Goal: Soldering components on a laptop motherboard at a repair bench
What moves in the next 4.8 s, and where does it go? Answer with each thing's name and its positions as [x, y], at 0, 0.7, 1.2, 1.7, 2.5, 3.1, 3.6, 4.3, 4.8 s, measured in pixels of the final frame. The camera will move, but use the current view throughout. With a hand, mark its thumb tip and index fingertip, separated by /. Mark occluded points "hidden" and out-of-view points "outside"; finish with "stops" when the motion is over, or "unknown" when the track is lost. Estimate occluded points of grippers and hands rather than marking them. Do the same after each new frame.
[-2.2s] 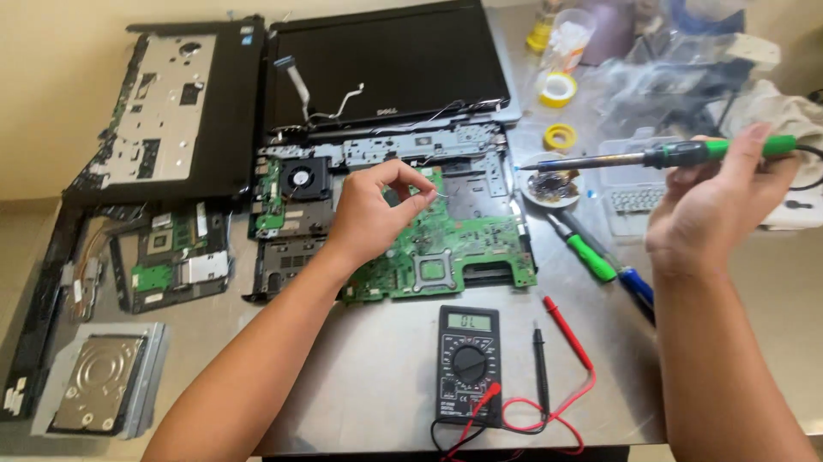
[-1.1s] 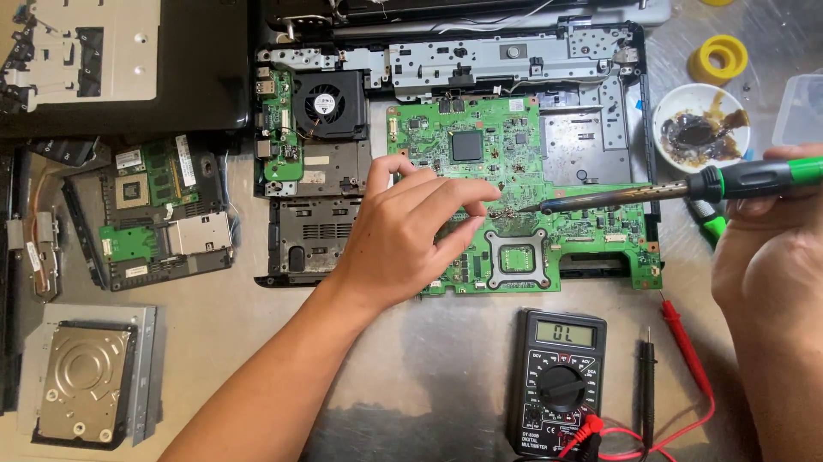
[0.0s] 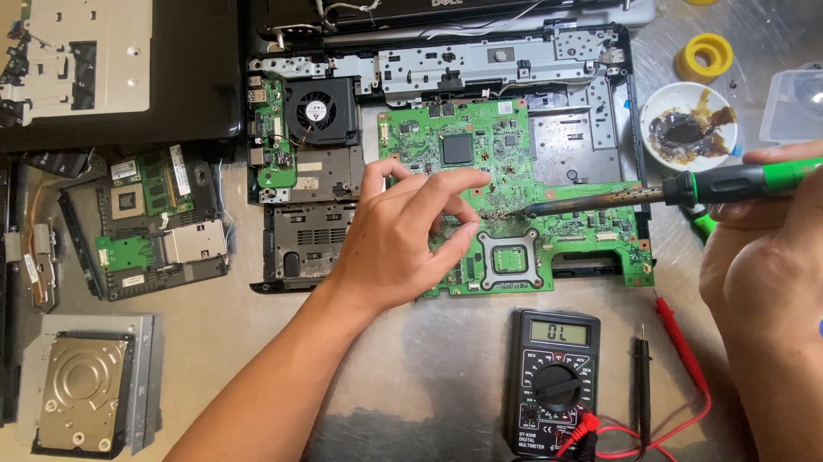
green and black soldering iron: [679, 190] [680, 199] [678, 209] [680, 208] [680, 207] [680, 208] [680, 206] [680, 207] [695, 197]
left hand: [472, 221]/[483, 182] [480, 224]/[484, 161] [483, 227]/[484, 159] [483, 226]/[484, 162] stops
right hand: [822, 161]/[766, 164] outside/[765, 177] outside/[772, 189] outside/[771, 188] outside outside outside/[817, 174] outside outside/[781, 178]

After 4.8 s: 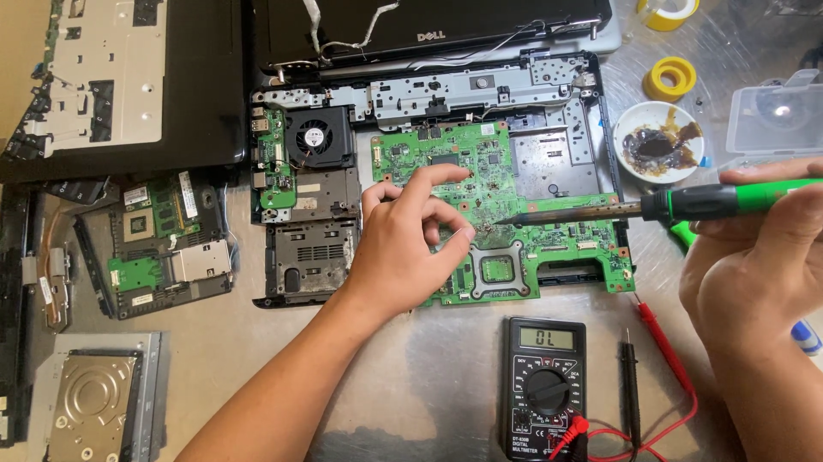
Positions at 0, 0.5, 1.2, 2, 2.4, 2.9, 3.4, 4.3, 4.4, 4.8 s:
green and black soldering iron: [665, 205] [661, 195] [654, 196] stops
right hand: outside/[740, 186] [810, 170]/[790, 160] [789, 162]/[775, 161] [761, 147]/[762, 163] [773, 150]/[765, 161] [758, 151]/[764, 166] [752, 148]/[770, 176] [760, 147]/[772, 169] [759, 147]/[773, 170] [756, 148]/[777, 178]

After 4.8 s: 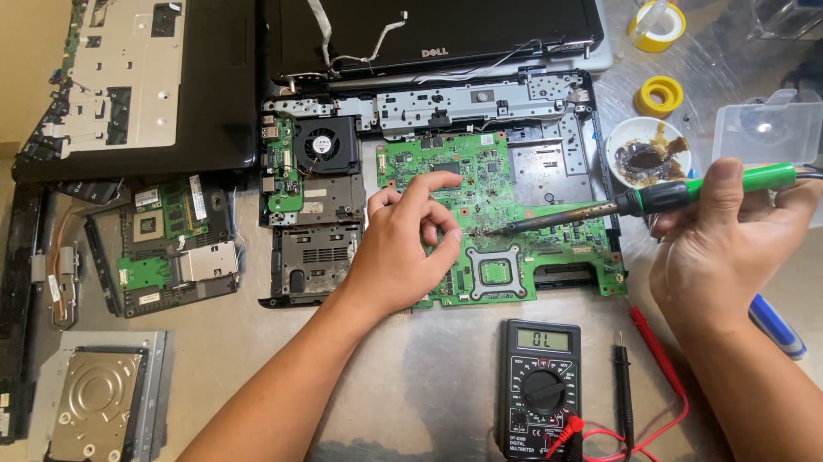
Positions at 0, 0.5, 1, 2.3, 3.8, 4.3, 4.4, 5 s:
right hand: [735, 160]/[756, 188] [728, 154]/[740, 177] [718, 155]/[738, 182] [724, 161]/[741, 182] stops

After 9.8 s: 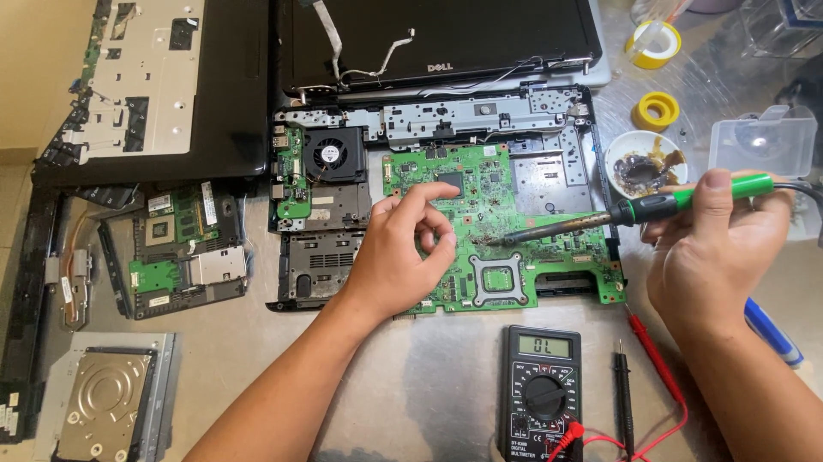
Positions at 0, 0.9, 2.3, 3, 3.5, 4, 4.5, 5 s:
green and black soldering iron: [633, 210] [705, 183] [741, 152] [788, 136] [775, 140] [766, 146] [727, 166] [722, 168]
thin solder wire: [465, 237] [447, 225] [406, 175] hidden hidden hidden hidden hidden
left hand: [449, 238]/[456, 200] [435, 224]/[434, 190] [383, 179]/[385, 172] [432, 216]/[470, 202] [439, 234]/[475, 216] stops
right hand: [718, 171]/[731, 188] outside/[794, 181] outside outside outside outside outside outside/[820, 177]

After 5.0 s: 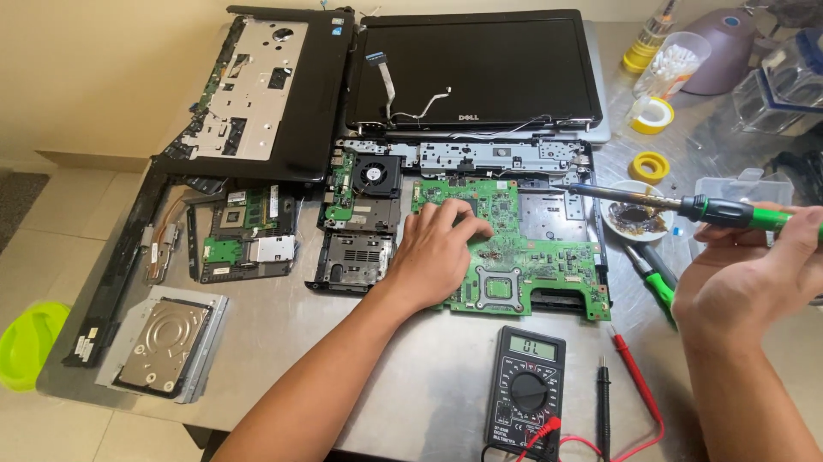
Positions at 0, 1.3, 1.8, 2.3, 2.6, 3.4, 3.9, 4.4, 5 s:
green and black soldering iron: [694, 208] [706, 207] [696, 210] [691, 210] [691, 211] [646, 223] [610, 226] stops
left hand: [456, 247]/[485, 235] [463, 239]/[470, 225] [464, 244]/[490, 238] [464, 244]/[487, 240] [466, 243]/[488, 237] [448, 217]/[463, 207] [452, 219]/[456, 213] [453, 217]/[455, 217] [455, 225]/[462, 209]
right hand: [815, 219]/[775, 219] [814, 214]/[789, 217] [805, 215]/[771, 214] [801, 213]/[771, 216] [800, 213]/[767, 215] [747, 213]/[740, 217] [693, 210]/[696, 213] stops

